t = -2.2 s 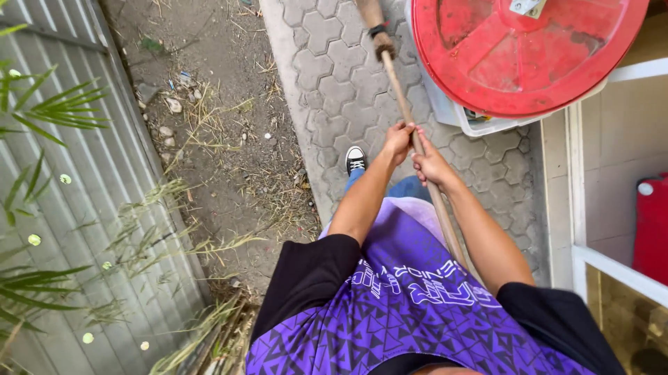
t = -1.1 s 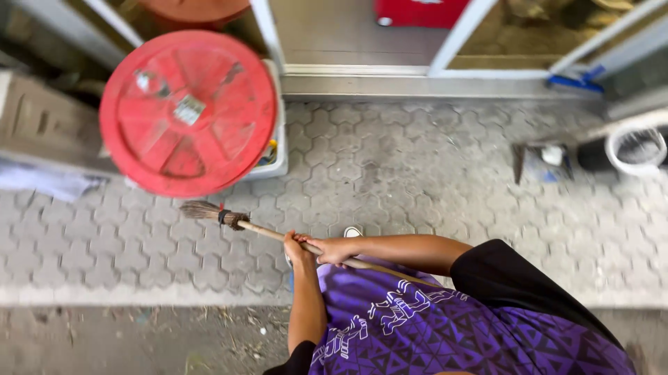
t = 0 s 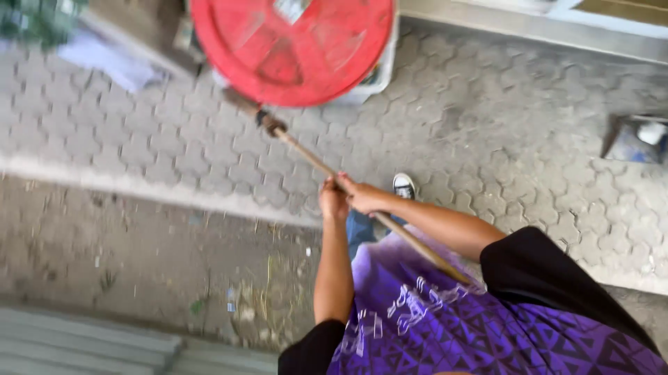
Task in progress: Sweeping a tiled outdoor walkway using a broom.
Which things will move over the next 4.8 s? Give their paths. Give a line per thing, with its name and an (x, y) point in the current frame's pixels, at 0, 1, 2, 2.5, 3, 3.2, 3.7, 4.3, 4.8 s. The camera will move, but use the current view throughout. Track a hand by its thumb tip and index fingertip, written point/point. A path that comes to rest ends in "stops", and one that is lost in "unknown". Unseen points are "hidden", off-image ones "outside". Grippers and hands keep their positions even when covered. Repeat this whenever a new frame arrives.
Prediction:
wooden-handled stick broom: (318, 164) (295, 194) (305, 134) (282, 165) (255, 206) (250, 170) (248, 235) (264, 135) (243, 83)
left hand: (329, 177)/(334, 178) (310, 197)/(309, 196) (317, 153)/(317, 166) (309, 159)/(308, 160) (289, 197)/(287, 195) (283, 167)/(278, 169) (273, 221)/(269, 220) (301, 144)/(297, 145) (273, 99)/(272, 115)
right hand: (348, 199)/(343, 173) (353, 212)/(336, 197) (350, 146)/(335, 131) (339, 172)/(325, 157) (314, 209)/(297, 196) (309, 188)/(292, 166) (297, 227)/(279, 217) (311, 152)/(301, 134) (290, 99)/(281, 86)

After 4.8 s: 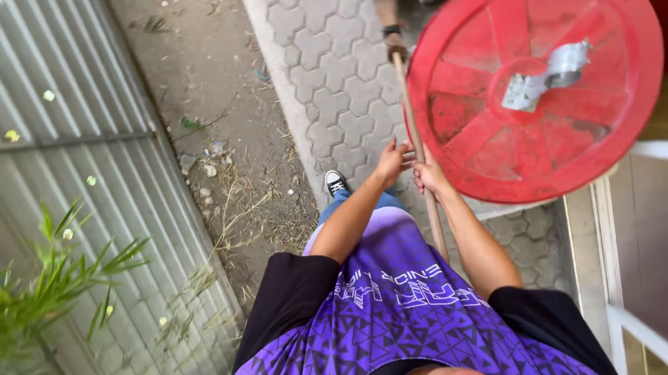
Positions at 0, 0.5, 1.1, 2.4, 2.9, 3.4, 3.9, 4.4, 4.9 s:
wooden-handled stick broom: (408, 106) (344, 114) (305, 117) (301, 96) (315, 62) (282, 74) (376, 2) outside outside
left hand: (406, 142)/(391, 139) (353, 126)/(360, 130) (329, 138)/(329, 138) (325, 122)/(329, 123) (339, 96)/(343, 97) (308, 90)/(311, 92) (398, 39)/(401, 44) (344, 4)/(348, 10) outside/(305, 2)
right hand: (414, 164)/(423, 142) (372, 178)/(376, 153) (330, 171)/(331, 145) (317, 150)/(322, 128) (338, 131)/(347, 108) (315, 121)/(313, 99) (390, 66)/(400, 37) (352, 43)/(357, 18) (327, 19)/outside

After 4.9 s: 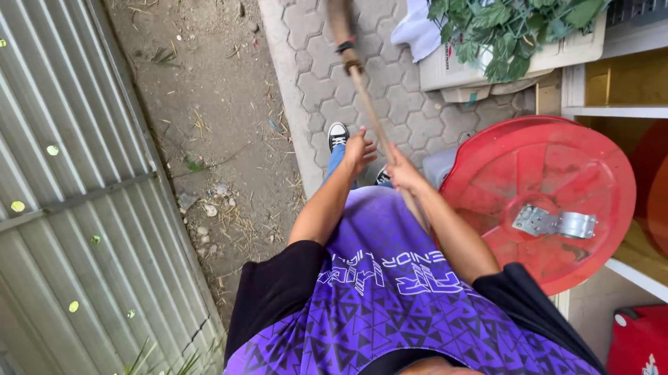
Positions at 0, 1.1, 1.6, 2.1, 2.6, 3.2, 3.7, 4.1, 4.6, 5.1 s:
wooden-handled stick broom: (373, 115) (422, 100) (337, 125) (330, 148) (413, 75) (352, 67) (331, 63) outside outside outside
left hand: (362, 127)/(361, 135) (424, 123)/(417, 128) (350, 140)/(353, 137) (343, 156)/(345, 154) (377, 108)/(381, 108) (357, 93)/(369, 96) (323, 92)/(334, 101) (419, 11)/(410, 17) (358, 29)/(351, 35) outside
right hand: (388, 168)/(393, 143) (428, 164)/(439, 137) (380, 189)/(378, 162) (374, 197)/(366, 172) (425, 129)/(436, 107) (374, 135)/(383, 107) (353, 110)/(357, 91) (421, 39)/(432, 13) (371, 48)/(370, 25) outside

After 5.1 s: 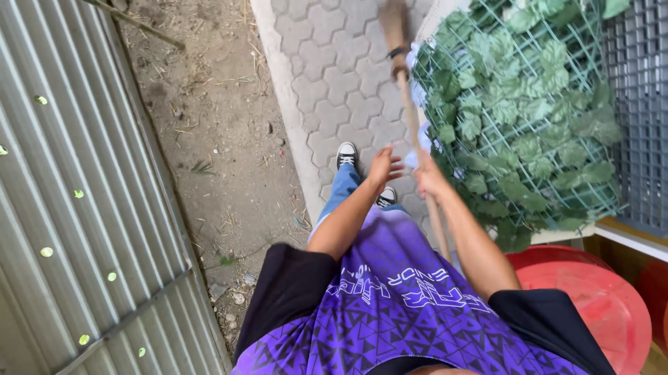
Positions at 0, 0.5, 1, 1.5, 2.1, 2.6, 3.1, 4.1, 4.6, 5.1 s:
wooden-handled stick broom: (412, 118) (381, 93) (319, 107) (430, 32) (352, 36) (339, 61) outside outside outside outside
left hand: (389, 146)/(388, 148) (388, 118)/(393, 125) (337, 119)/(336, 129) (399, 64)/(398, 73) (370, 55)/(368, 62) (355, 80)/(352, 83) outside outside outside outside
right hand: (417, 171)/(424, 150) (399, 164)/(407, 142) (348, 159)/(349, 137) (432, 84)/(447, 63) (392, 92)/(390, 67) (374, 97)/(370, 77) outside outside outside outside

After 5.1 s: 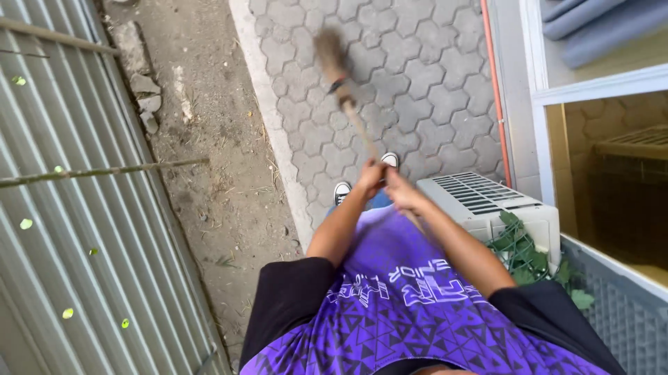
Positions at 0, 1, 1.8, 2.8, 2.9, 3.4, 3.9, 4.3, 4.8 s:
wooden-handled stick broom: (364, 135) (342, 118) (319, 101) (350, 44) (377, 20) (394, 23) outside outside outside
left hand: (388, 162)/(373, 158) (366, 140)/(363, 137) (340, 122)/(339, 122) (373, 77)/(363, 75) (401, 62)/(384, 66) (410, 56)/(393, 58) outside (369, 7)/(370, 15) outside
right hand: (386, 190)/(392, 167) (365, 166)/(366, 144) (342, 149)/(343, 128) (377, 107)/(376, 83) (403, 92)/(407, 64) (412, 76)/(416, 56) (444, 24)/outside (361, 39)/(369, 27) outside

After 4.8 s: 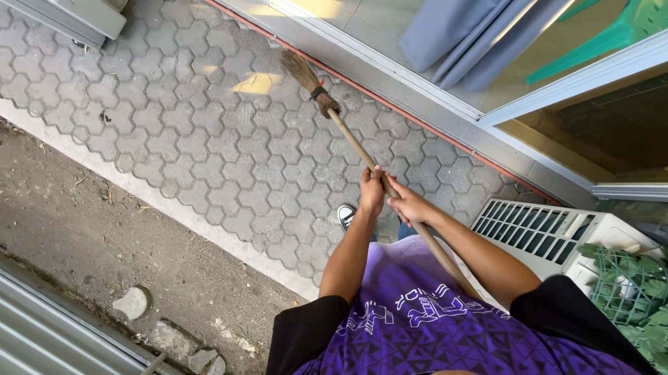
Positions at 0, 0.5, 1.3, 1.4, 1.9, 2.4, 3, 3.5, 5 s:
wooden-handled stick broom: (358, 147) (311, 214) (342, 170) (344, 146) (355, 155) (361, 131) (333, 239) (333, 248) (301, 120)
left hand: (379, 164)/(379, 163) (332, 218)/(332, 220) (371, 174)/(367, 175) (376, 153)/(367, 159) (386, 158)/(374, 168) (392, 129)/(391, 130) (363, 230)/(363, 230) (361, 236)/(359, 234) (333, 127)/(335, 132)
right hand: (390, 201)/(387, 175) (358, 245)/(344, 225) (400, 186)/(383, 172) (406, 165)/(391, 150) (404, 167)/(387, 155) (422, 149)/(403, 133) (398, 241)/(378, 228) (379, 247)/(362, 237) (340, 143)/(330, 123)

